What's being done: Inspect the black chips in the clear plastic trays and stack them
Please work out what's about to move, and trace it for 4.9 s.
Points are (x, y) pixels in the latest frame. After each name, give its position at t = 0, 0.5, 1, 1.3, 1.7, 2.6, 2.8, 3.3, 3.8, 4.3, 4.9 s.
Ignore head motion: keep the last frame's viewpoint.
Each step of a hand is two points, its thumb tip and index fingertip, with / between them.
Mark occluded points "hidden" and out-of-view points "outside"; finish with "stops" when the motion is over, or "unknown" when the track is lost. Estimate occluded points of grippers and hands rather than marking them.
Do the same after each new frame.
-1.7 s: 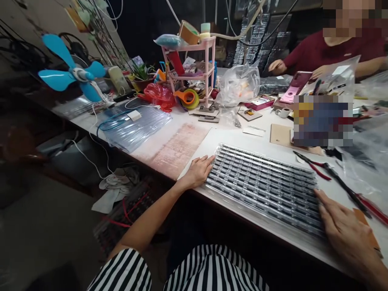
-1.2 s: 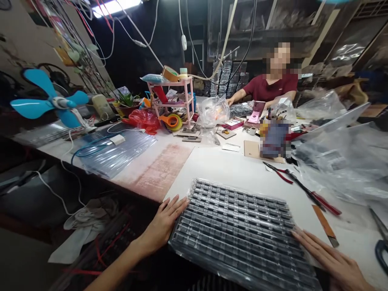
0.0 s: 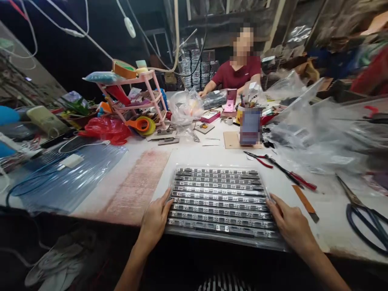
rows of black chips: (219, 200) (218, 191) (217, 192) (213, 191) (215, 191) (217, 190) stops
clear plastic tray: (219, 200) (220, 191) (219, 192) (213, 191) (215, 192) (214, 191) (213, 190) (217, 192) (215, 190) (216, 190) (220, 184)
clear plastic tray: (219, 205) (219, 195) (217, 197) (213, 195) (215, 195) (217, 194) stops
left hand: (171, 196)/(172, 185) (166, 197)/(170, 187) (169, 194)/(173, 186) (175, 174)/(185, 174) (175, 172)/(182, 176) (181, 168)/(185, 170) (181, 161)/(185, 163) (183, 166)/(188, 166) (196, 194)/(192, 176) (169, 193)/(168, 181) (167, 190)/(168, 180)
right hand: (267, 196)/(265, 191) (264, 196)/(265, 187) (261, 192)/(264, 178) (259, 197)/(247, 184) (242, 202)/(238, 186) (241, 200)/(234, 186) (240, 200)/(233, 186) (241, 201)/(233, 187) (234, 190)/(232, 169) (265, 194)/(267, 179) (276, 180)/(271, 163)

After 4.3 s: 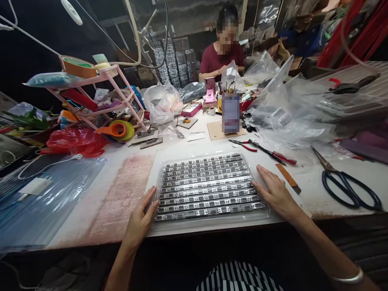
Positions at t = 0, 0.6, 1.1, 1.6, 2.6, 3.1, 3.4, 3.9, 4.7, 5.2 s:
clear plastic tray: (207, 186) (211, 178) (113, 180) (100, 199) (106, 198) stops
left hand: (158, 200)/(156, 187) (154, 198)/(154, 186) (75, 231)/(49, 223) (107, 190)/(101, 181) (161, 166)/(160, 162) (161, 167)/(161, 163) (161, 167)/(162, 164) (156, 167)/(158, 165) (191, 215)/(194, 212) (187, 213)/(188, 207)
right hand: (253, 181)/(253, 166) (259, 167)/(254, 150) (233, 142)/(228, 144) (231, 159)/(231, 162) (240, 157)/(239, 159) (241, 158)/(240, 160) (242, 158)/(241, 159) (240, 150)/(239, 154) (259, 180)/(256, 172) (258, 181)/(252, 173)

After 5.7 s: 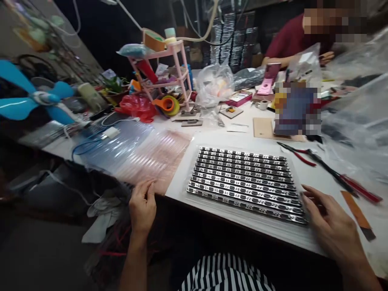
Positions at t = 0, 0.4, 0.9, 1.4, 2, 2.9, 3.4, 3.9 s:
left hand: (155, 184)/(159, 180) (203, 207)/(193, 181) (214, 211)/(205, 182) (211, 204)/(208, 181) stops
right hand: (304, 197)/(301, 186) (302, 204)/(300, 192) (307, 204)/(300, 190) (303, 201)/(300, 188) (278, 219)/(299, 188) (280, 222)/(308, 195) (286, 228)/(314, 201) (280, 229)/(306, 199)

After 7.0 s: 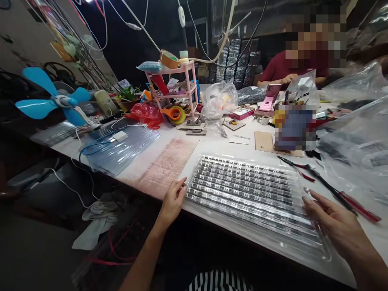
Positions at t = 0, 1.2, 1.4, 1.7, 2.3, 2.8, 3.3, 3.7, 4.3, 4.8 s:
rows of black chips: (249, 192) (242, 206) (241, 227) (243, 229) (244, 188) (241, 192) (240, 187) stops
clear plastic tray: (249, 196) (244, 206) (243, 227) (245, 229) (245, 193) (241, 195) (240, 192) (240, 192) (240, 190) (242, 189)
clear plastic tray: (249, 195) (240, 211) (239, 232) (241, 232) (242, 187) (240, 193) (238, 188) (166, 143) (157, 163) (157, 163)
left hand: (186, 186)/(187, 178) (181, 197)/(193, 190) (173, 212)/(187, 202) (183, 210)/(187, 201) (196, 158)/(195, 168) (194, 183)/(194, 171) (194, 177)/(195, 167) (143, 175)/(133, 168) (200, 201)/(193, 177) (202, 198)/(196, 174)
right hand: (304, 197)/(302, 188) (313, 218)/(290, 196) (341, 270)/(309, 231) (324, 265)/(309, 235) (295, 181)/(303, 199) (297, 220)/(298, 200) (293, 208)/(288, 192) (319, 199)/(314, 177) (293, 222)/(294, 204) (312, 205)/(309, 197)

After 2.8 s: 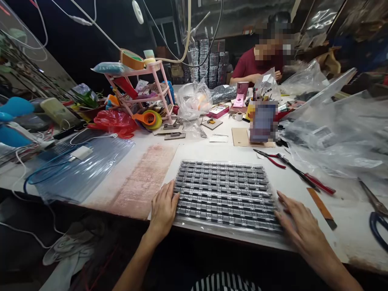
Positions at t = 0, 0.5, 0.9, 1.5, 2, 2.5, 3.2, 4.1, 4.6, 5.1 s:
clear plastic tray: (224, 192) (221, 189) (140, 153) (129, 179) stops
left hand: (177, 191)/(176, 178) (176, 185)/(176, 174) (115, 195)/(101, 189) (185, 210)/(175, 186) (187, 206)/(178, 182) (202, 198)/(194, 174) (214, 197)/(203, 171) (224, 229)/(216, 190) (236, 233)/(229, 192) (239, 228)/(232, 187)
right hand: (276, 208)/(275, 189) (271, 198)/(266, 183) (290, 188)/(284, 167) (273, 212)/(272, 193) (286, 192)/(283, 184) (283, 198)/(280, 189) stops

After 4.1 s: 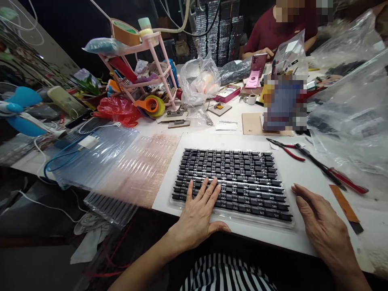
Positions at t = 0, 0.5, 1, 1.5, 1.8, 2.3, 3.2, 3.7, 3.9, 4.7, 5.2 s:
rows of black chips: (230, 181) (230, 181) (230, 181) (230, 181) (230, 181) (230, 181) (230, 181) (230, 181) (230, 181) (230, 184) (221, 179)
left hand: (227, 225)/(221, 185) (240, 231)/(234, 188) (244, 226)/(238, 183) (237, 222)/(232, 182) (204, 190)/(197, 165) (194, 160)/(190, 147) (195, 165)/(190, 149) (190, 169)/(184, 151) (188, 168)/(182, 151) (186, 201)/(173, 174) (180, 186)/(171, 167)
right hand: (296, 200)/(292, 186) (297, 199)/(291, 185) (297, 199)/(293, 185) (293, 200)/(290, 184) (288, 197)/(286, 181) (289, 188)/(287, 173) (286, 191)/(285, 176) (285, 192)/(285, 178) (287, 193)/(285, 178) (285, 193)/(286, 175) (255, 200)/(273, 173)

